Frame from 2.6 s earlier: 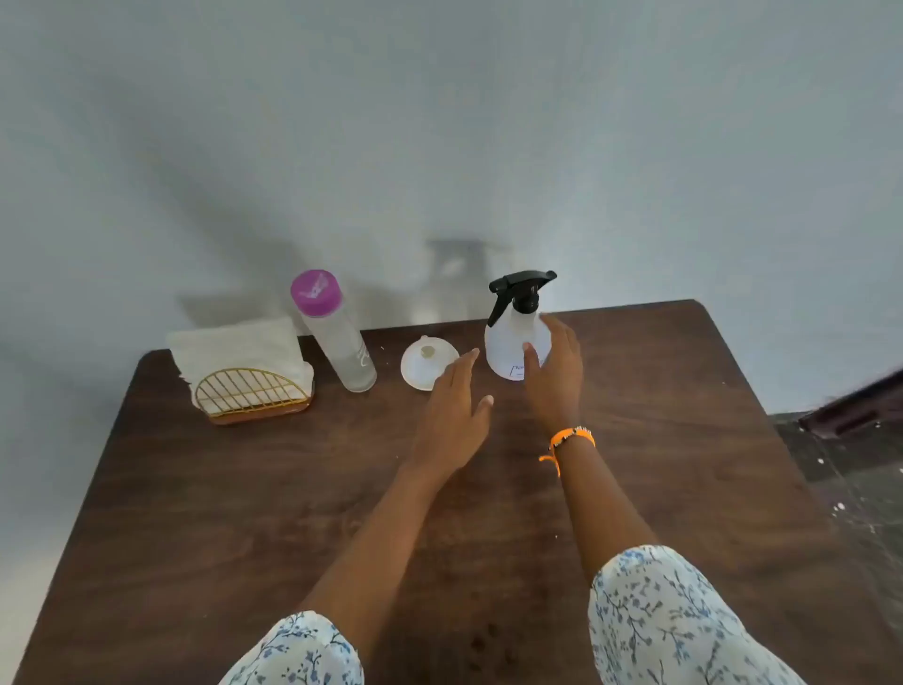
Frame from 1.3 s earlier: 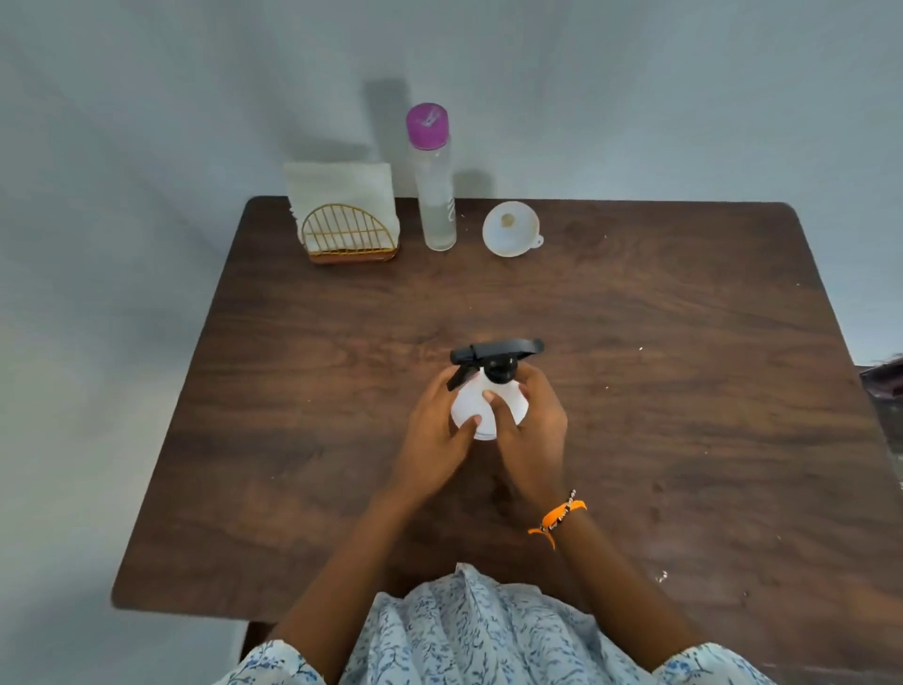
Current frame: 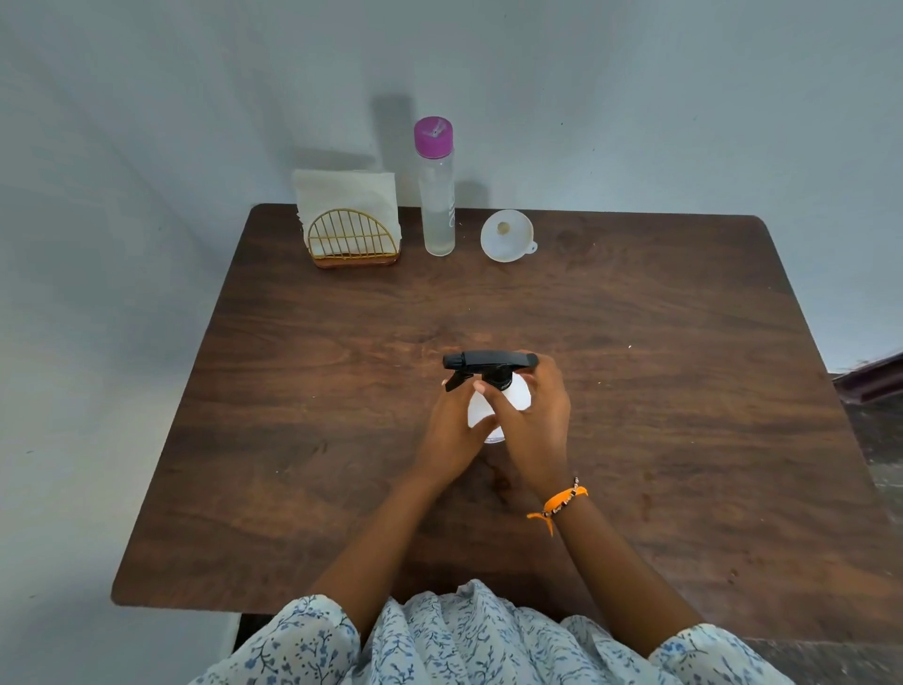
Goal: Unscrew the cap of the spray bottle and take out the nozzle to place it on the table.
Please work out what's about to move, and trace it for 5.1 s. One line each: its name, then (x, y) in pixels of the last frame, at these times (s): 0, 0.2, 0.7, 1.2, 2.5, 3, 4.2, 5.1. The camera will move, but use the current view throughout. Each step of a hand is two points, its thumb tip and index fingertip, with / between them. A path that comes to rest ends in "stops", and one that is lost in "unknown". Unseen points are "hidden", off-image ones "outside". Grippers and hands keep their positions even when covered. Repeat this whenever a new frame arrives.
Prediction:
black spray nozzle with tube: (494, 364) (491, 364) (493, 361) (491, 362) (491, 366) (504, 368) (506, 362) (501, 331)
right hand: (477, 381)/(505, 360) (477, 381)/(501, 364) (484, 386)/(487, 357) (473, 382)/(495, 362) (487, 385)/(505, 362) (518, 395)/(505, 356) (476, 388)/(504, 340) (524, 348)/(524, 325)

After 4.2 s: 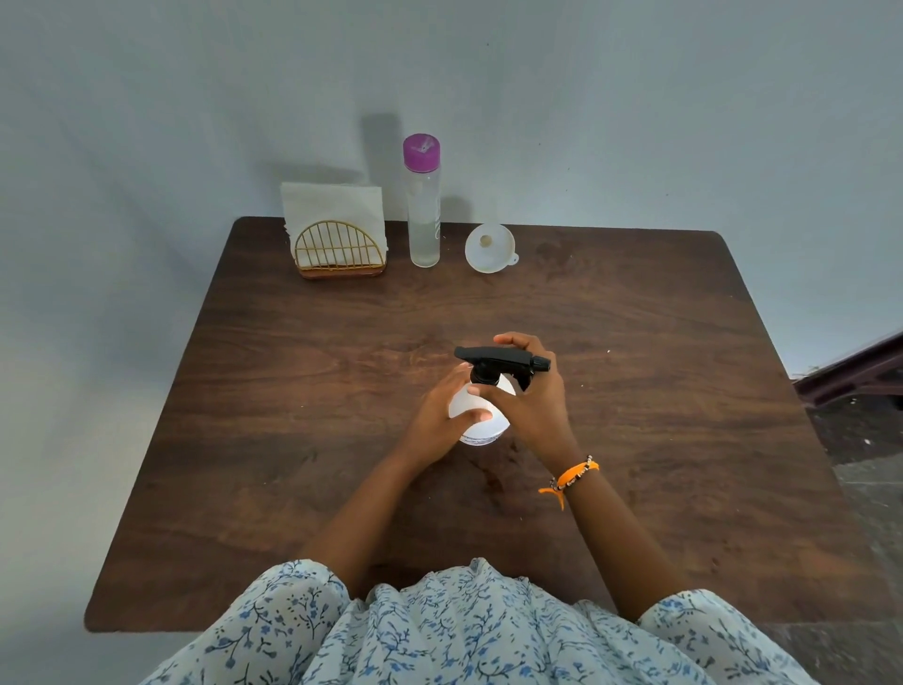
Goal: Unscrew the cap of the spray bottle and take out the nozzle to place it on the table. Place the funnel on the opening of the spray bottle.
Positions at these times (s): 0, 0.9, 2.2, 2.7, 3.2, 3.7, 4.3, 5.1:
black spray nozzle with tube: (498, 363) (492, 333) (550, 250) (610, 203) (623, 286) (540, 385) (534, 390) (534, 396)
left hand: (490, 409)/(480, 369) (492, 410)/(481, 370) (491, 407)/(475, 367) (493, 409)/(478, 370) (487, 411)/(473, 371) (488, 412)/(473, 372) (463, 400)/(482, 361) (469, 277)/(477, 265)
right hand: (470, 389)/(495, 342) (515, 350)/(514, 327) (575, 266)/(572, 267) (640, 221)/(635, 229) (647, 298)/(643, 301) (561, 401)/(557, 397) (552, 367)/(550, 354) (504, 253)/(511, 233)

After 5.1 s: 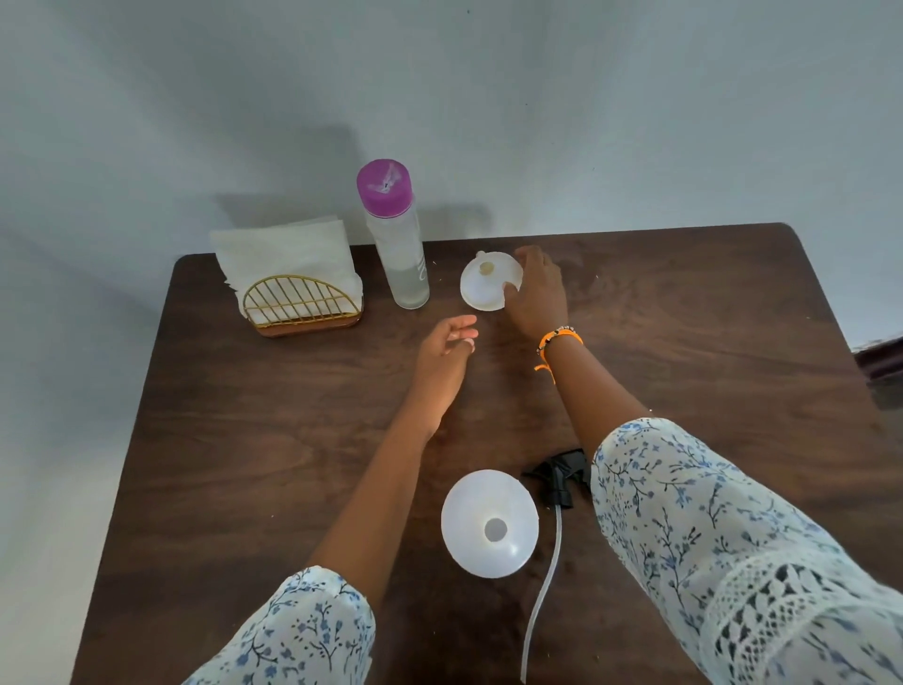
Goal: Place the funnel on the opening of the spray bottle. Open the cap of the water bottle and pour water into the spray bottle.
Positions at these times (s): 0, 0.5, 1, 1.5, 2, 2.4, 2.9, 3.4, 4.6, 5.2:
white spray bottle body: (490, 523) (490, 523) (490, 523) (500, 545) (479, 522) (473, 523) (460, 520) stops
white plastic funnel: (490, 281) (514, 336) (553, 498) (516, 543) (484, 513) (469, 500) stops
clear water bottle: (402, 258) (402, 258) (402, 258) (402, 258) (402, 258) (402, 258) (402, 258) (402, 259) (356, 150) (419, 219)
left hand: (467, 340)/(476, 319) (465, 375)/(480, 368) (482, 544)/(491, 495) (504, 554)/(494, 511) (467, 521)/(464, 481) (459, 517)/(453, 471) (399, 421)/(397, 388) (375, 287)/(375, 254) (503, 248)/(246, 74) (599, 354)/(354, 158)
right hand: (511, 288)/(519, 258) (552, 326)/(546, 311) (582, 470)/(562, 449) (568, 498)/(548, 463) (536, 485)/(520, 441) (526, 463)/(518, 424) (499, 331)/(476, 343) (374, 233)/(392, 156) unknown

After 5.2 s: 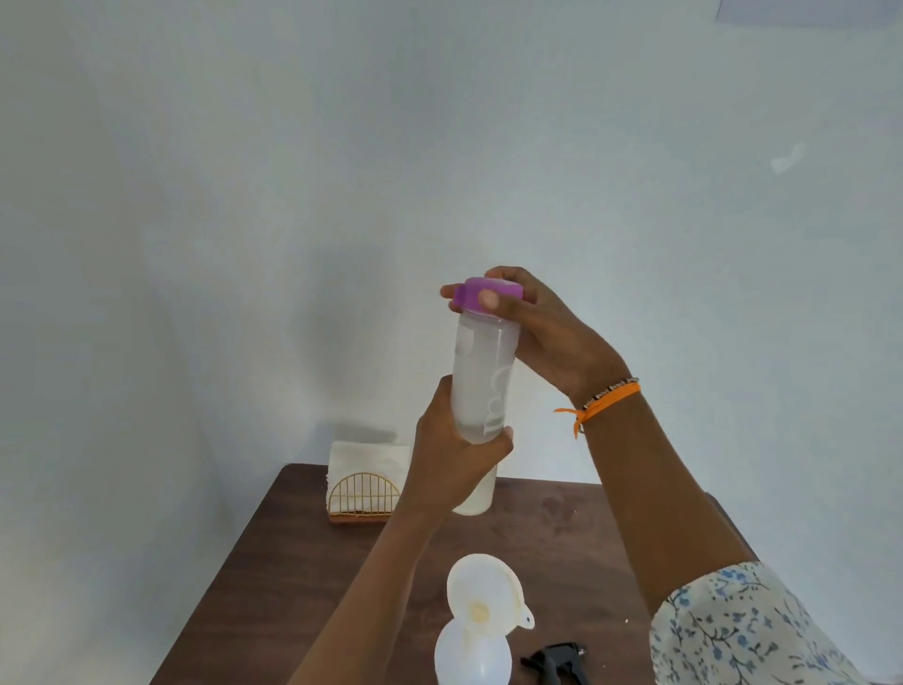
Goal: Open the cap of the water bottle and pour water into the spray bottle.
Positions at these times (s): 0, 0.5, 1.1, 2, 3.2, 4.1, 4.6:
clear water bottle: (481, 401) (481, 401) (484, 399) (488, 403) (491, 407) (462, 449) (471, 448)
purple bottle cap: (490, 295) (498, 292) (497, 289) (505, 296) (541, 417) (532, 603) (528, 619)
left hand: (519, 420)/(478, 381) (514, 421)/(476, 379) (518, 418)/(480, 377) (522, 423)/(486, 380) (523, 430)/(488, 391) (483, 467)/(453, 437) (491, 466)/(459, 435)
right hand: (465, 295)/(480, 285) (464, 295)/(508, 246) (484, 295)/(530, 244) (490, 294)/(528, 251) (543, 412)/(543, 408) (539, 618)/(538, 623) (529, 478)/(526, 479)

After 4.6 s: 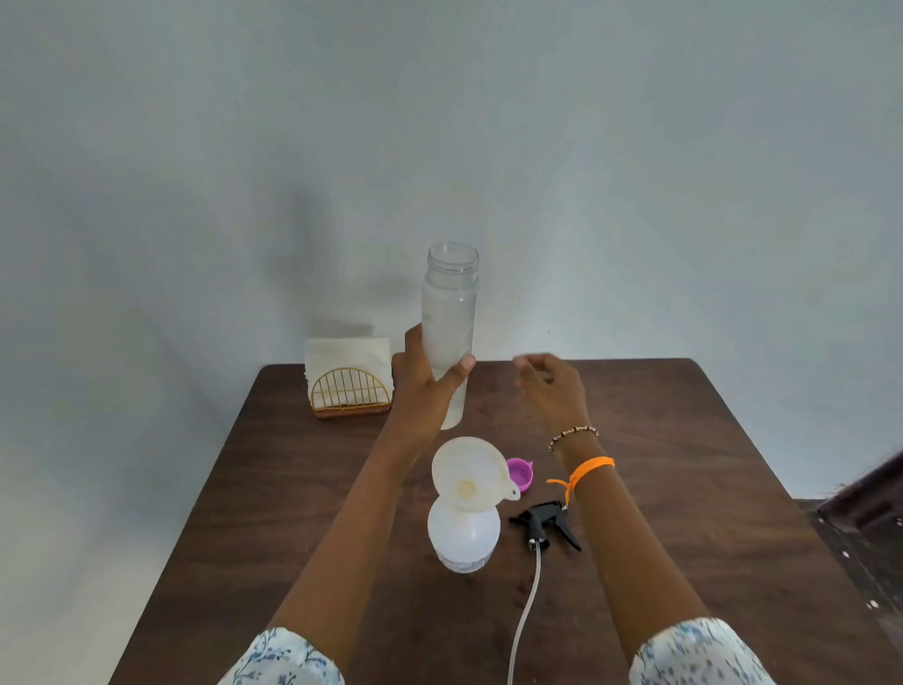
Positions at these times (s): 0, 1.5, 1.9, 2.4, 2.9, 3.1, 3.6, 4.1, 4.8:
clear water bottle: (449, 333) (543, 480) (550, 485) (567, 478) (572, 471) (574, 471) (576, 466) (576, 464) (572, 459)
left hand: (471, 350)/(434, 319) (500, 506)/(447, 426) stops
right hand: (514, 359)/(510, 361) (497, 486)/(522, 430) (502, 490)/(524, 437) (510, 482)/(526, 431) (509, 483)/(521, 436) (510, 483)/(518, 435) (511, 479)/(516, 432) (510, 477)/(514, 429) (509, 477)/(505, 428)

